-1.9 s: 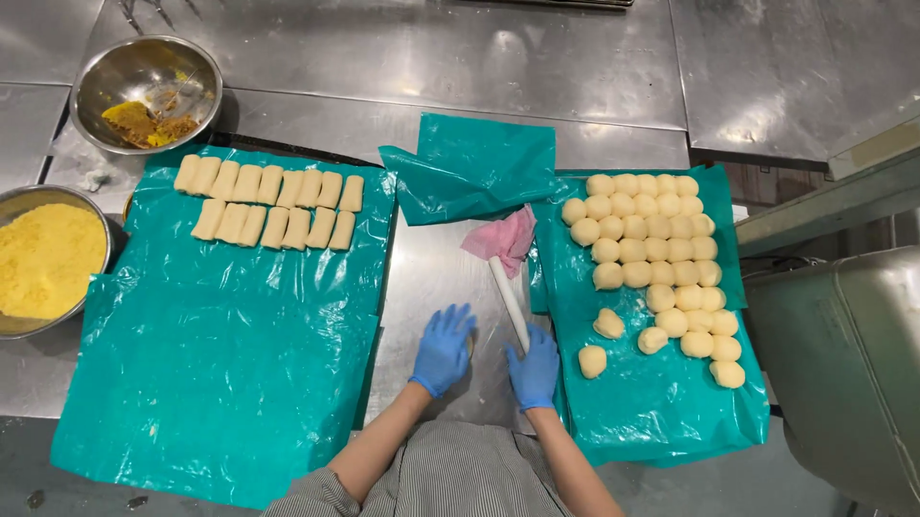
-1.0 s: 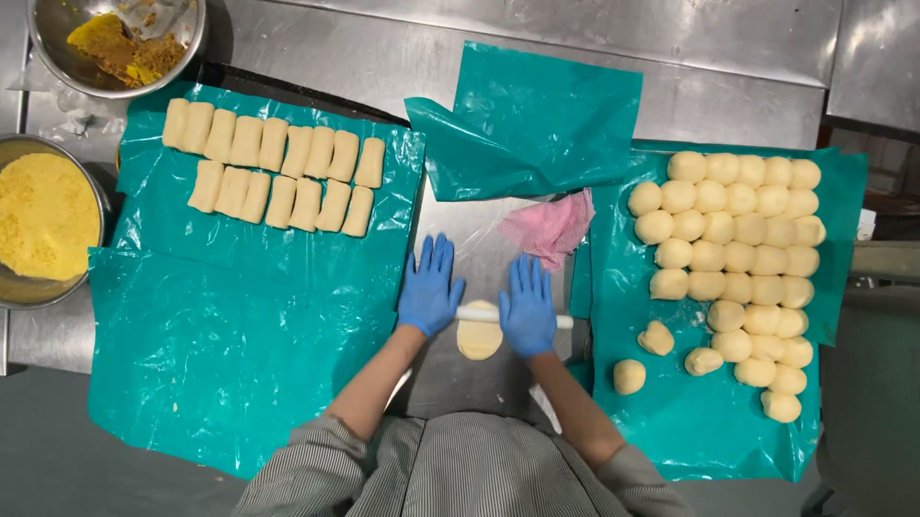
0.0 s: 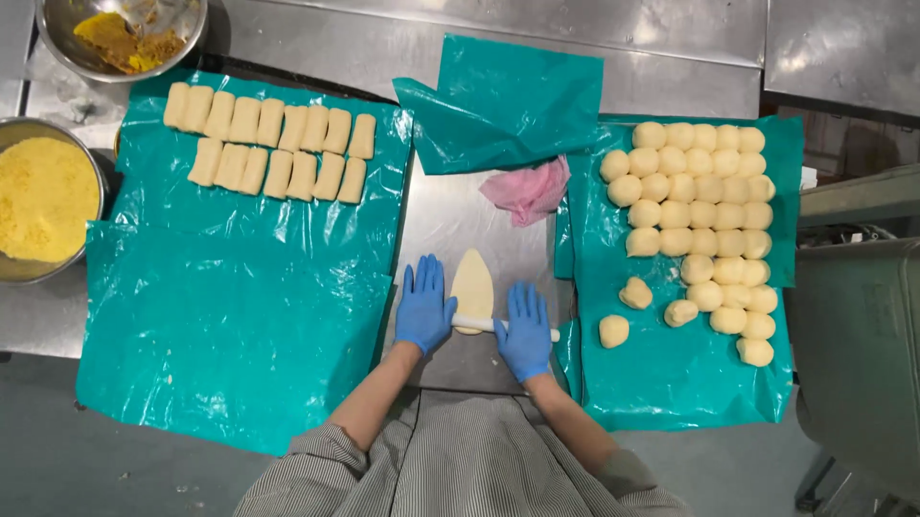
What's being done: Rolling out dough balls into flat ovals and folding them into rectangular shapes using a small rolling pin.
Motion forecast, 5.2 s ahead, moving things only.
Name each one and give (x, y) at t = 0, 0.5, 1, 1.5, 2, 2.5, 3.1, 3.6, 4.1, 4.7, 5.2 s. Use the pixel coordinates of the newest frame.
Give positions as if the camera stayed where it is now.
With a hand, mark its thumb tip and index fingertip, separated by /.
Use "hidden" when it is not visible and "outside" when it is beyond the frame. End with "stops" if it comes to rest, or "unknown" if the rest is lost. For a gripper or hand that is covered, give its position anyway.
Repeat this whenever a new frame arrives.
white rolling pin: (492, 326) (496, 322) (552, 304) stops
pale dough piece: (471, 292) (474, 313) (475, 314) (470, 328) (467, 333) (464, 327) (465, 317) (461, 322) (463, 309) (462, 320) (451, 339)
left hand: (454, 301)/(436, 264) (463, 302)/(462, 279) (481, 325)/(476, 290) (464, 339)/(469, 305) (458, 341)/(461, 305) (462, 322)/(465, 288) (464, 345)/(453, 292) (461, 347)/(448, 289) (463, 319)/(455, 274) (462, 330)/(462, 292) (457, 346)/(454, 320)
right hand: (494, 324)/(514, 289) (507, 366)/(516, 352) (528, 342)/(540, 318) (484, 333)/(479, 303) (478, 343)/(479, 319) (476, 313)/(478, 283) (461, 340)/(482, 296) (465, 337)/(489, 293) (470, 312)/(484, 276) (469, 327)/(476, 301) (461, 339)/(460, 324)

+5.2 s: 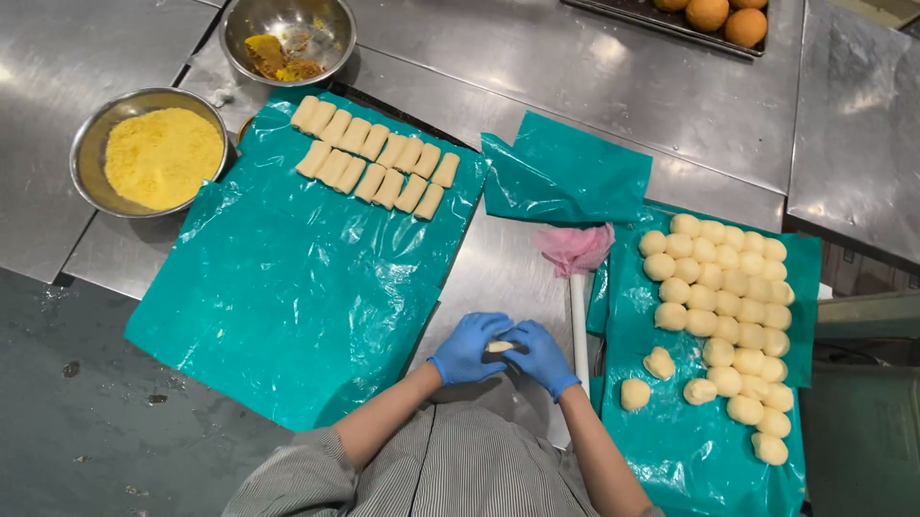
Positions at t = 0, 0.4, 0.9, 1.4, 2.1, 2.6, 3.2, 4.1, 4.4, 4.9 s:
white rolling pin: (579, 342) (579, 342) (579, 342) (579, 342) (579, 342) (579, 342) (579, 342) (586, 336) (539, 332) (535, 303)
pale dough piece: (499, 346) (472, 340) (397, 221) (313, 148) stops
pale dough piece: (670, 316) (670, 316) (670, 316) (670, 316) (670, 316) (670, 316) (657, 297) (518, 341) (523, 331) (522, 307)
left hand: (502, 356)/(505, 330) (474, 333)/(488, 331) (393, 221)/(394, 209) (313, 148)/(311, 147) (302, 140)/(298, 139) (292, 162)/(286, 163) (494, 328)/(497, 304) (532, 345)/(545, 322) (516, 330)/(531, 301) (504, 285)/(496, 252)
right hand: (502, 355)/(503, 340) (489, 347)/(476, 334) (491, 319)/(486, 287) (526, 328)/(535, 298) (527, 330)/(533, 303) (623, 357)/(644, 342) (647, 296)/(654, 304) (573, 357)/(600, 341) (550, 357)/(564, 338) (545, 304)/(562, 275)

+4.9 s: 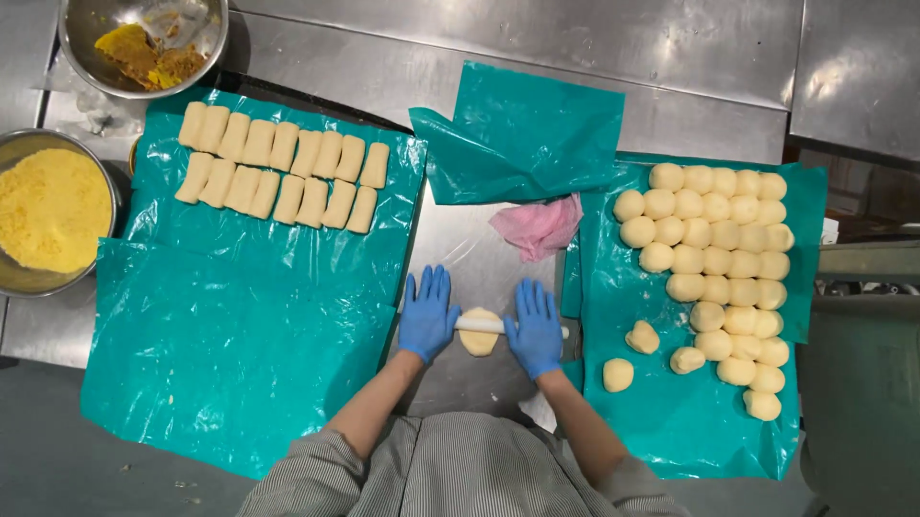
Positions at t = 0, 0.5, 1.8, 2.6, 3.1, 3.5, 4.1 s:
white rolling pin: (492, 326) (496, 330) (522, 354) (554, 369) stops
pale dough piece: (479, 332) (479, 336) (482, 355) (478, 376) (476, 375) (476, 377) (474, 366)
left hand: (457, 307)/(443, 270) (462, 287)/(456, 249) (463, 365)/(461, 332) (486, 337)/(489, 305) (471, 361)/(478, 328) (469, 398)/(473, 348) (473, 386)/(466, 328)
right hand: (506, 317)/(521, 283) (498, 337)/(500, 317) (516, 394)/(527, 388) (488, 339)/(500, 306) (487, 364)/(490, 335) (484, 385)/(489, 354) (472, 378)/(495, 335)

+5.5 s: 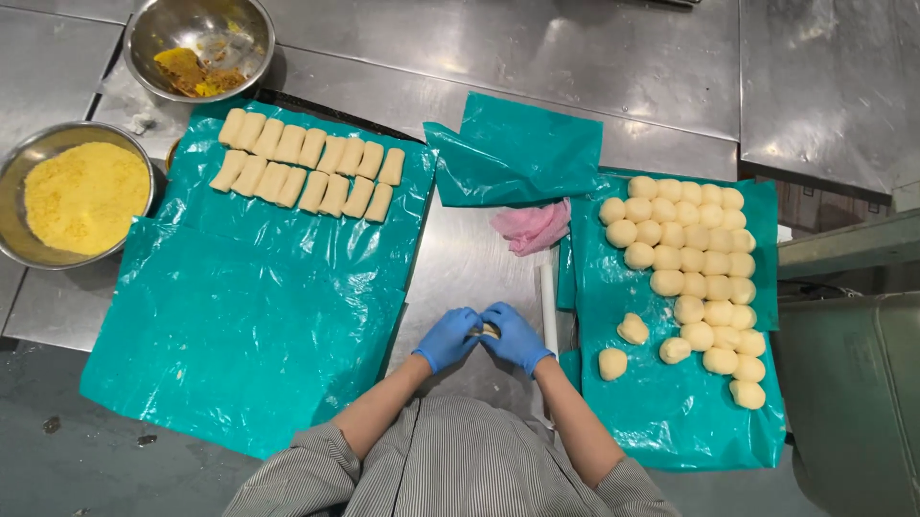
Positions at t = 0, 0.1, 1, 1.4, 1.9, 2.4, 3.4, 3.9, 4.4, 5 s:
white rolling pin: (549, 323) (549, 323) (549, 323) (549, 323) (549, 323) (549, 323) (549, 323) (551, 315) (503, 347) (494, 274)
pale dough piece: (489, 330) (488, 333) (375, 253) (372, 245) (375, 244) (382, 229) (375, 240) stops
pale dough piece: (667, 283) (667, 283) (667, 283) (667, 283) (667, 283) (667, 283) (511, 315) (485, 329) (487, 336) (480, 304)
left hand: (480, 340)/(479, 327) (480, 347)/(483, 338) (378, 245)/(376, 238) (378, 239)/(361, 232) (385, 241)/(360, 228) (404, 247)/(397, 237) (496, 311)/(493, 290) (509, 329)/(506, 299) (466, 346)/(464, 317) (471, 239)/(454, 201)
right hand: (479, 335)/(480, 320) (480, 342)/(483, 331) (471, 345)/(470, 317) (482, 368)/(477, 341) (495, 378)/(491, 353) (631, 344)/(645, 327) (516, 323)/(530, 310) (543, 354)/(560, 331) (509, 356)/(516, 331) (498, 279)/(496, 255)

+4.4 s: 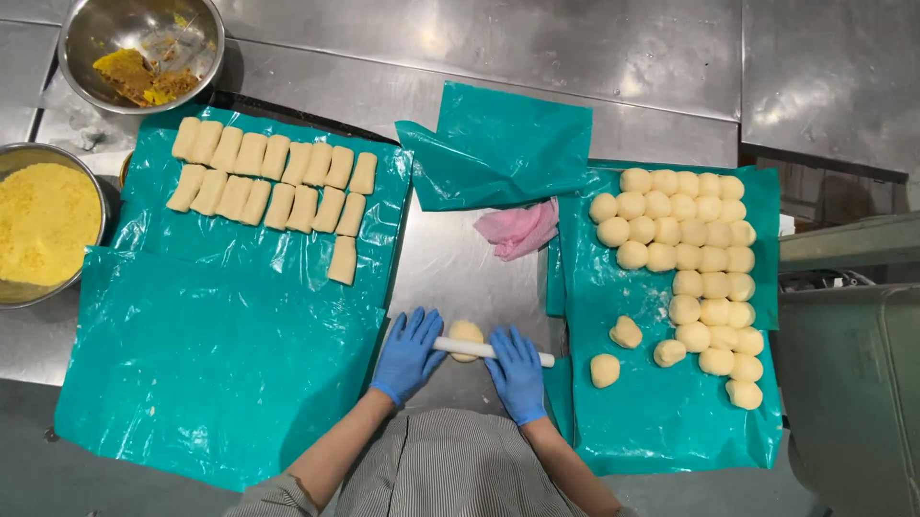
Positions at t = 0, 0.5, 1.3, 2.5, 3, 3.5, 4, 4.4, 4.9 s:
white rolling pin: (482, 350) (470, 281) (474, 317) (475, 280) (475, 241) stops
pale dough piece: (464, 340) (456, 310) (460, 308) (459, 337) (463, 341) (462, 333) (463, 342) (462, 342) (464, 328)
left hand: (443, 353)/(440, 322) (444, 240)/(423, 200) (446, 278)/(424, 241) (452, 239)/(437, 208) (461, 306)/(461, 276) (460, 317)/(459, 283) (461, 390)/(455, 325) (462, 386)/(455, 324) (463, 345)/(445, 295)
right hand: (487, 360)/(494, 334) (474, 282)/(471, 256) (486, 286)/(508, 248) (501, 236)/(520, 207) (470, 301)/(472, 273) (467, 316)/(479, 281) (458, 383)/(473, 333) (460, 374)/(477, 323) (466, 341)/(487, 298)

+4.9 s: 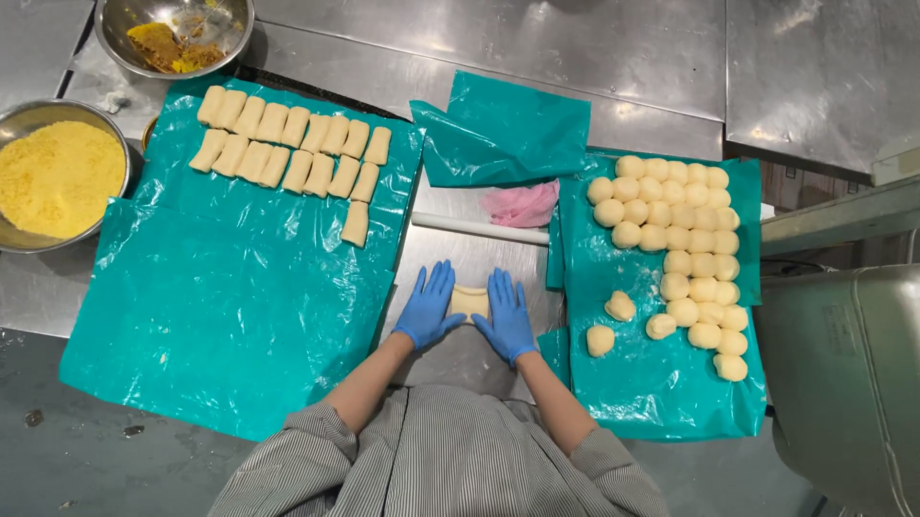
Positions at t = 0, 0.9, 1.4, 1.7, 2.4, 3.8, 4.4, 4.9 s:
white rolling pin: (480, 228) (480, 228) (480, 228) (480, 228) (480, 228) (480, 228) (476, 243) (478, 322)
pale dough piece: (469, 303) (465, 303) (454, 328) (437, 327) (332, 225) (339, 218) stops
pale dough piece: (627, 236) (627, 236) (627, 236) (627, 236) (627, 236) (482, 307) (485, 314) (475, 307)
left hand: (467, 322)/(451, 273) (460, 312)/(456, 284) (448, 302)/(449, 289) (441, 324)/(449, 322) (335, 224)/(325, 215) (465, 306)/(462, 295) (487, 303)/(493, 282) (456, 319)/(448, 283)
right hand: (470, 319)/(491, 277) (468, 313)/(472, 285) (466, 332)/(463, 323) (453, 343)/(440, 334) (482, 346)/(483, 316) (483, 312)/(492, 291) (506, 275)/(508, 256) (497, 325)/(503, 300)

